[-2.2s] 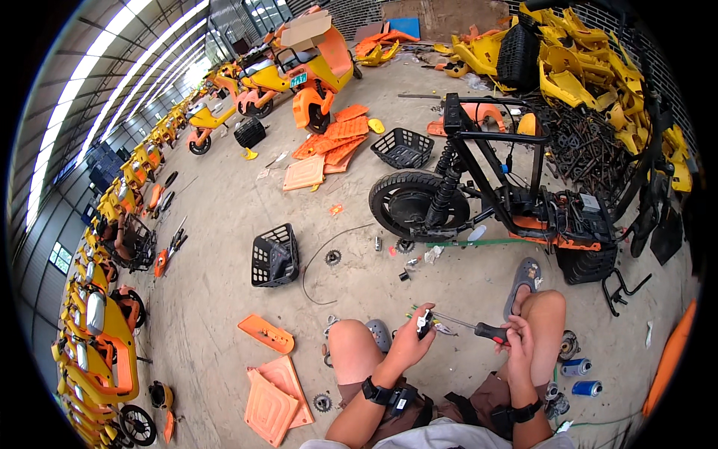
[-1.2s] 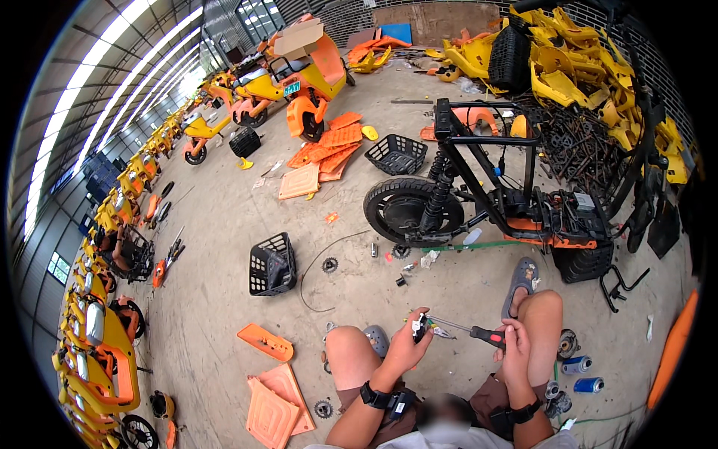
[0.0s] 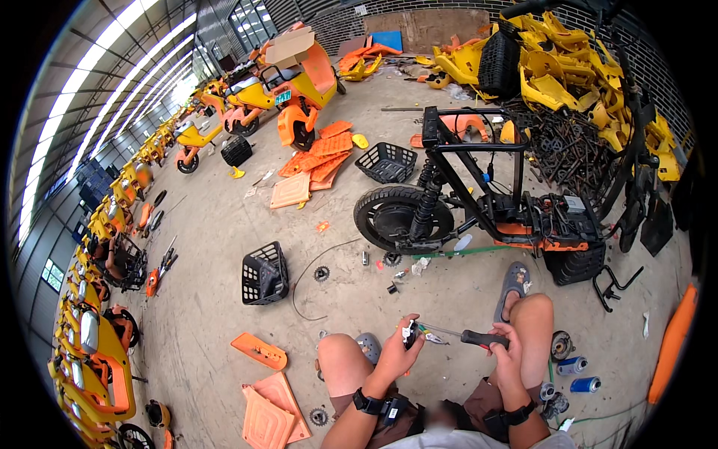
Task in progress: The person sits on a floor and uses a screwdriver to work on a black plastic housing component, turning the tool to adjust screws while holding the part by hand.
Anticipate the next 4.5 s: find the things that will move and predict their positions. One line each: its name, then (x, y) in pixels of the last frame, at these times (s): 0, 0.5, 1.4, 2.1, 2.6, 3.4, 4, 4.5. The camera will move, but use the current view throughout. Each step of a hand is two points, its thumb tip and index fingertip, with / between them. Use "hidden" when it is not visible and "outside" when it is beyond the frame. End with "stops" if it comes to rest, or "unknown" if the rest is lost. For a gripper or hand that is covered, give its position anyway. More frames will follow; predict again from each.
black plastic housing with metal tab: (411, 333) (410, 334) (409, 334) (409, 335) (406, 333) (398, 330) stops
left hand: (423, 337)/(417, 316) (424, 337)/(417, 315) (423, 338)/(416, 317) (423, 337)/(415, 316) (419, 332)/(413, 318) (412, 331)/(407, 317) stops

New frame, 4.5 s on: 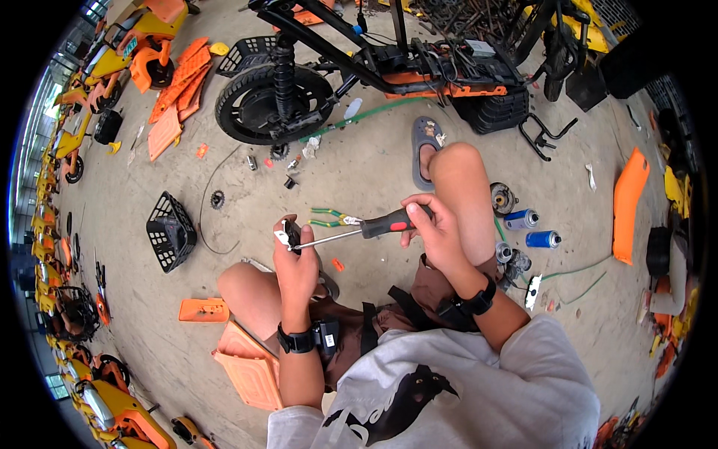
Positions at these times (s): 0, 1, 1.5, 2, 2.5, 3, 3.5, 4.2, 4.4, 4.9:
left hand: (307, 228)/(296, 219) (311, 233)/(298, 222) (316, 236)/(303, 223) (319, 237)/(302, 221) (316, 236)/(303, 226) (320, 236)/(304, 225) (319, 237)/(302, 225) (315, 236)/(300, 225) (316, 235)/(301, 227) (313, 230)/(300, 225)
right hand: (411, 207)/(402, 205) (398, 219)/(396, 209) (401, 218)/(398, 206) (404, 219)/(401, 204) (402, 223)/(399, 206) (410, 215)/(405, 194) (407, 218)/(401, 197) stops

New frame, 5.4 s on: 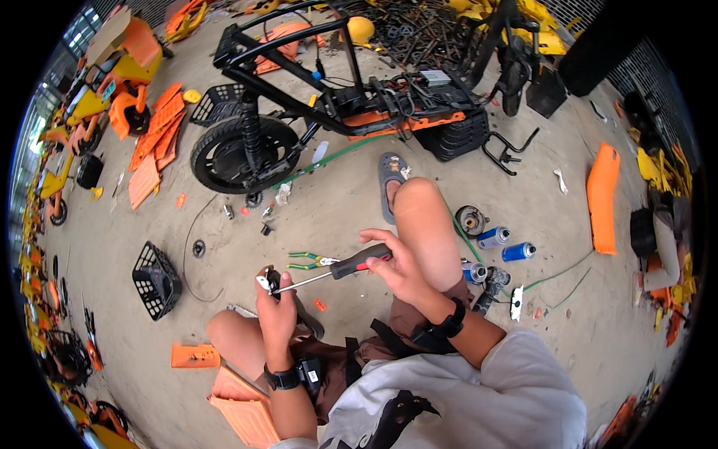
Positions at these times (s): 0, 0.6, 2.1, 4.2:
black and red screwdriver: (337, 271) (336, 273) (327, 189) (268, 104)
black plastic housing with metal tab: (273, 282) (272, 280) (243, 250) (240, 184)
left hand: (286, 276)/(274, 269) (284, 274)/(270, 264) (235, 224)/(238, 226) (218, 165)/(231, 160)
right hand: (371, 254)/(363, 233) (369, 256)/(361, 242) (367, 154)/(365, 148) (302, 64)/(295, 76)

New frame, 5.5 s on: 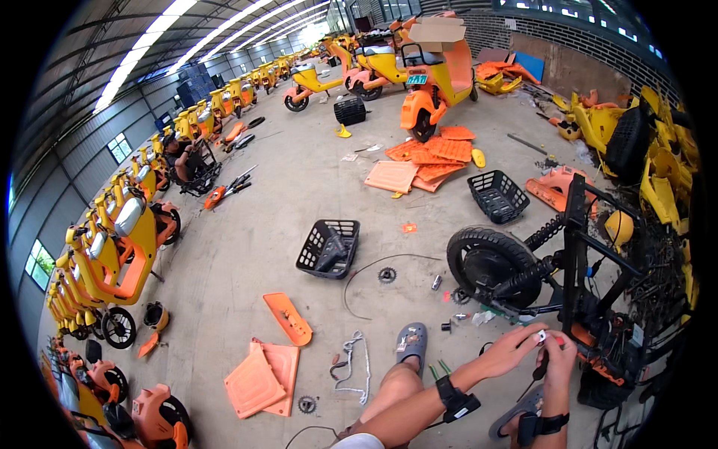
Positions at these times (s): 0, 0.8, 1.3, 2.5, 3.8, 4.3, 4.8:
black and red screwdriver: (540, 372) (543, 375) (537, 376) (529, 372) (525, 376) (524, 377) (517, 373)
black plastic housing with metal tab: (536, 340) (534, 340) (529, 339) (520, 335) (519, 336) (515, 337) (513, 331)
left hand: (537, 335)/(543, 323) (534, 336)/(538, 326) (531, 335)/(535, 330) (523, 330)/(525, 326) (520, 333)/(523, 324) (516, 334)/(518, 328) (517, 327)/(520, 320)
right hand: (549, 333)/(545, 334) (541, 337)/(537, 340) (541, 336)/(535, 336) (532, 332)/(525, 333) (527, 336)/(523, 337) (526, 335)/(521, 338) (525, 329)/(519, 331)

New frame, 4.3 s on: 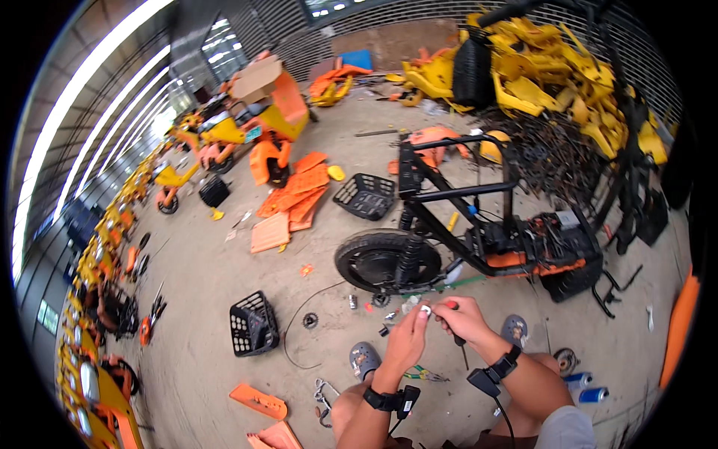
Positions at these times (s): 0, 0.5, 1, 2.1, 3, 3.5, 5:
black and red screwdriver: (460, 340) (450, 341) (443, 341) (453, 294) (450, 300) (447, 299) (435, 299)
black plastic housing with metal tab: (424, 315) (417, 314) (416, 315) (398, 322) (399, 323) (398, 323) (385, 324)
left hand: (422, 314)/(424, 306) (416, 310)/(420, 299) (411, 308)/(419, 302) (375, 299)/(398, 295) (376, 298)/(397, 295) (377, 299)/(397, 296) (365, 301)/(381, 298)
right hand: (434, 308)/(432, 312) (428, 304)/(426, 308) (425, 304)/(422, 308) (496, 270)/(479, 280) (490, 273)/(475, 283) (486, 275)/(475, 281) (470, 287)/(471, 266)

